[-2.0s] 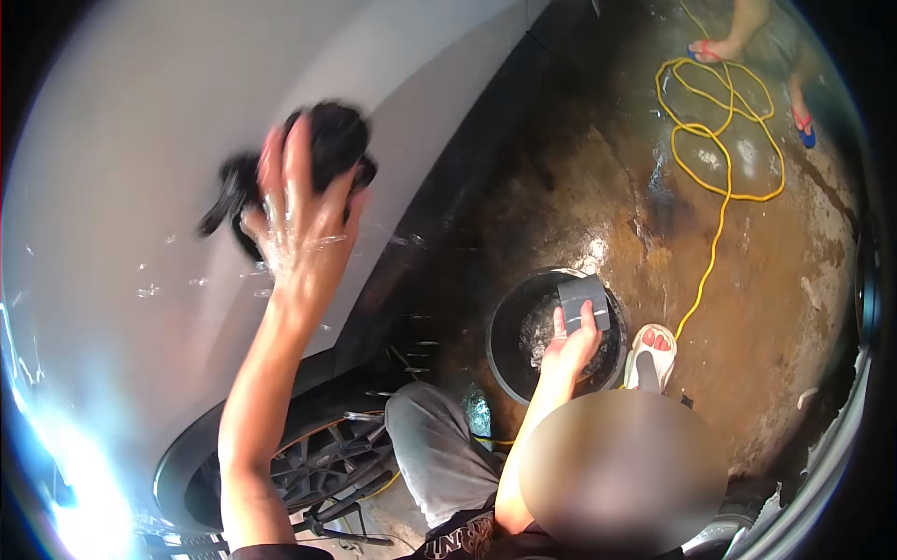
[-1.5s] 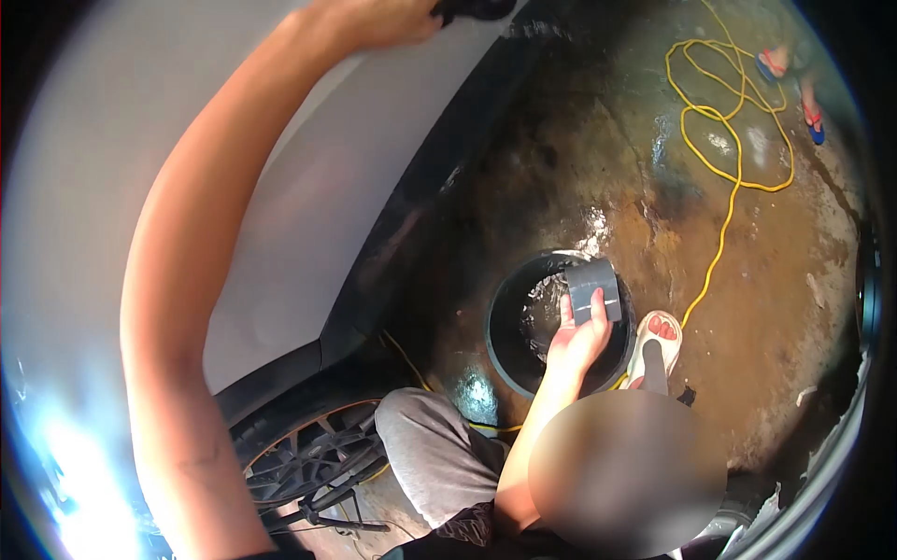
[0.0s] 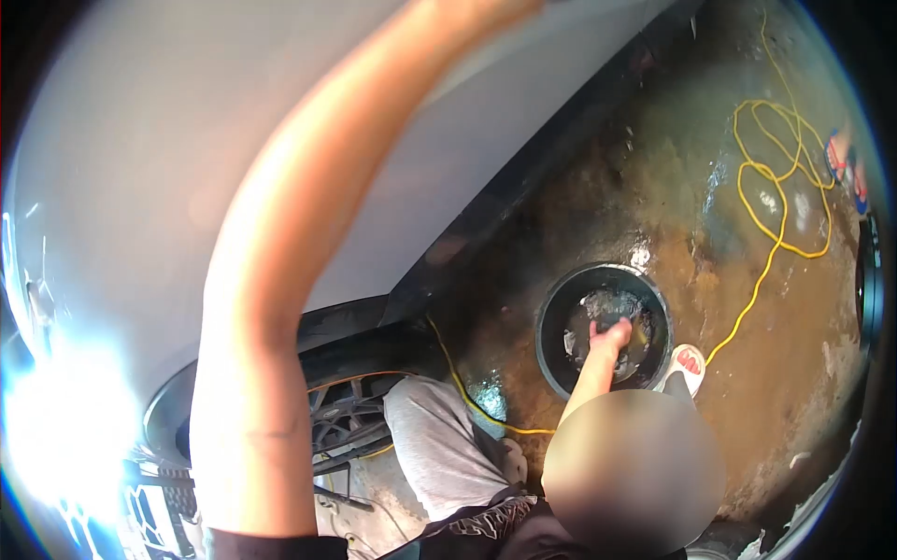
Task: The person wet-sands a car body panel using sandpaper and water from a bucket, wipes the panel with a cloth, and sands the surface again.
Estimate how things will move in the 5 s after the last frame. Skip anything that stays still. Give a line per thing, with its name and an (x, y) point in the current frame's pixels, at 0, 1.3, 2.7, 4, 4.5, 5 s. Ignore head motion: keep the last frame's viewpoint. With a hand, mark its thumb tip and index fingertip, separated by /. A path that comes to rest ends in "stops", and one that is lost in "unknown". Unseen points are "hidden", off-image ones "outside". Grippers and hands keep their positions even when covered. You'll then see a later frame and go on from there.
dark gray sandpaper: (611, 311) (582, 275) outside outside outside outside
left hand: outside (584, 339)/(580, 272) unknown
right hand: (628, 318)/(622, 311) (602, 279)/(602, 267) outside outside outside outside

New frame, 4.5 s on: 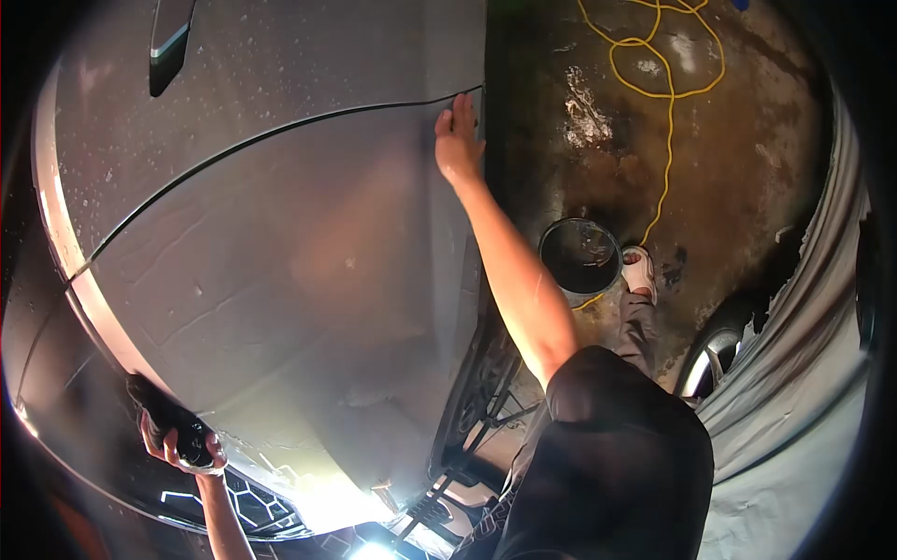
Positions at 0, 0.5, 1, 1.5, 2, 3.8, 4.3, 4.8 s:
dark gray sandpaper: (457, 119) (465, 118) (400, 139) (471, 120) (393, 155) (418, 178) (425, 134) (484, 116)
right hand: (429, 124)/(447, 103) (449, 113)/(463, 98) (398, 135)/(413, 110) (455, 110)/(454, 102) (383, 161)/(401, 128) (408, 187)/(416, 148) (409, 138)/(428, 112) (468, 109)/(478, 103)

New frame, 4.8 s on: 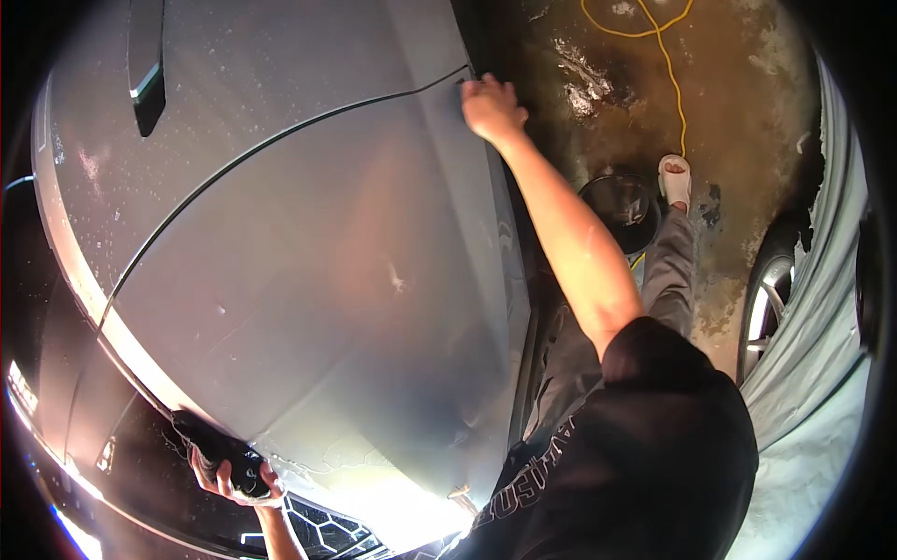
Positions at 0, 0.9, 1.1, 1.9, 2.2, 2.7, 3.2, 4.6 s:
dark gray sandpaper: (476, 92) (434, 132) (444, 157) (436, 112) (460, 87) (442, 123) (468, 87) (472, 79)
right hand: (458, 88)/(467, 83) (426, 162)/(428, 125) (441, 177)/(441, 142) (417, 119)/(435, 101) (438, 93)/(455, 80) (431, 118)/(450, 91) (451, 99)/(468, 78) (456, 81)/(471, 63)

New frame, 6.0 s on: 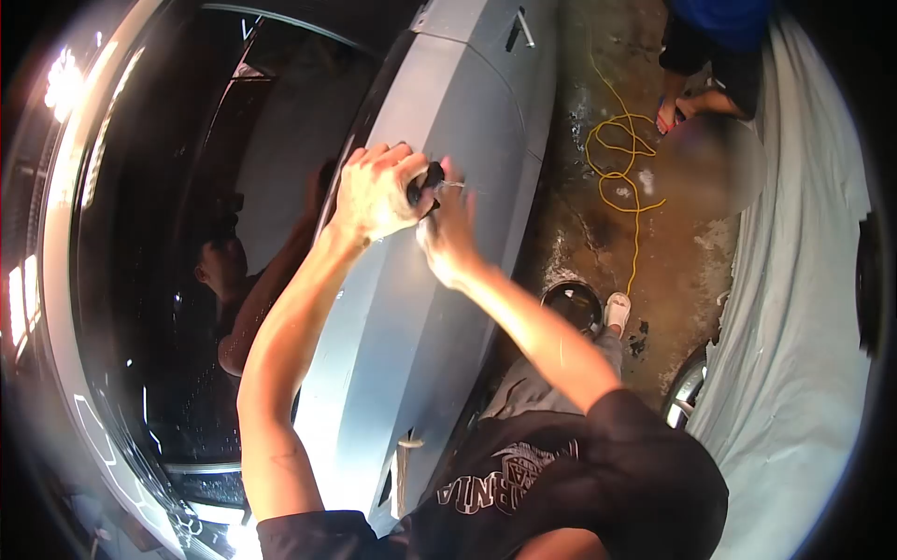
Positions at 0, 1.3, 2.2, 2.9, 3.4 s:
black wet cloth: (418, 182) (295, 262) (290, 270) (282, 277) (296, 263)
dark gray sandpaper: (447, 189) (380, 372) (375, 352) (421, 230) (464, 77)
left hand: (417, 189)/(408, 181) (311, 269)/(304, 269) (309, 267)/(302, 264) (308, 273)/(299, 270) (310, 273)/(305, 275)
right hand: (416, 212)/(443, 168) (362, 421)/(359, 376) (347, 390)/(350, 344) (390, 243)/(427, 196) (439, 86)/(459, 59)

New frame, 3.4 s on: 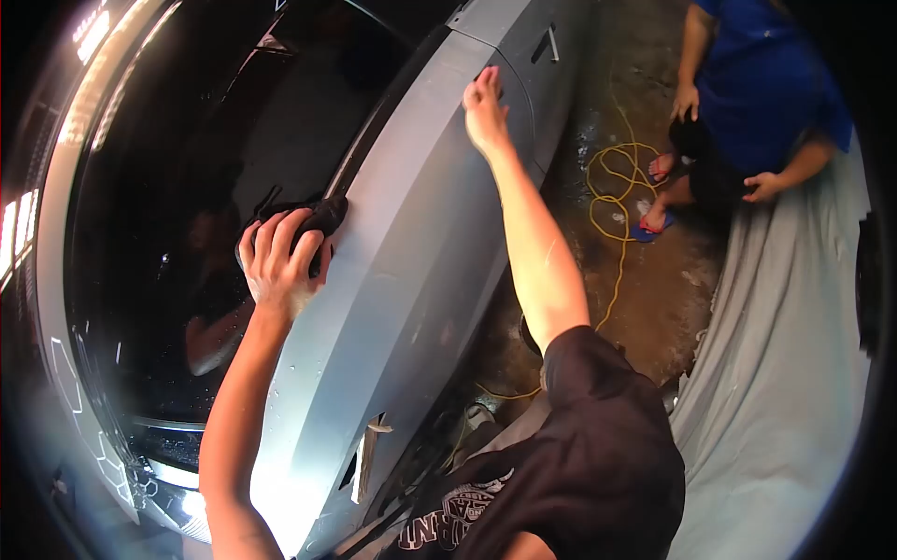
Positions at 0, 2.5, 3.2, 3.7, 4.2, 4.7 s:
black wet cloth: (306, 227) (295, 230) (290, 232) (298, 240) (295, 393) (198, 220)
dark gray sandpaper: (486, 84) (344, 393) (403, 238) (392, 274) (368, 357) (364, 318)
left hand: (317, 239)/(313, 239) (321, 233)/(317, 230) (322, 237)/(315, 229) (322, 244)/(315, 228) (324, 399)/(320, 391) (213, 206)/(206, 182)
right hand: (462, 88)/(484, 67) (328, 406)/(333, 366) (375, 256)/(407, 216) (359, 297)/(393, 254) (339, 382)/(358, 343) (336, 349)/(355, 307)

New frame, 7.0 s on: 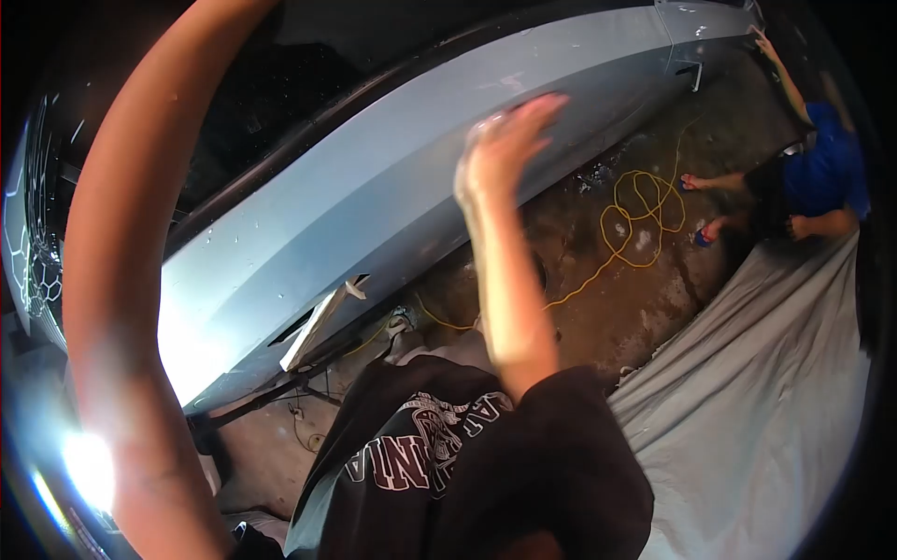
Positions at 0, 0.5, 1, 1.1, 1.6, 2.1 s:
dark gray sandpaper: hidden hidden (405, 213) (525, 104) (583, 96) (521, 126)

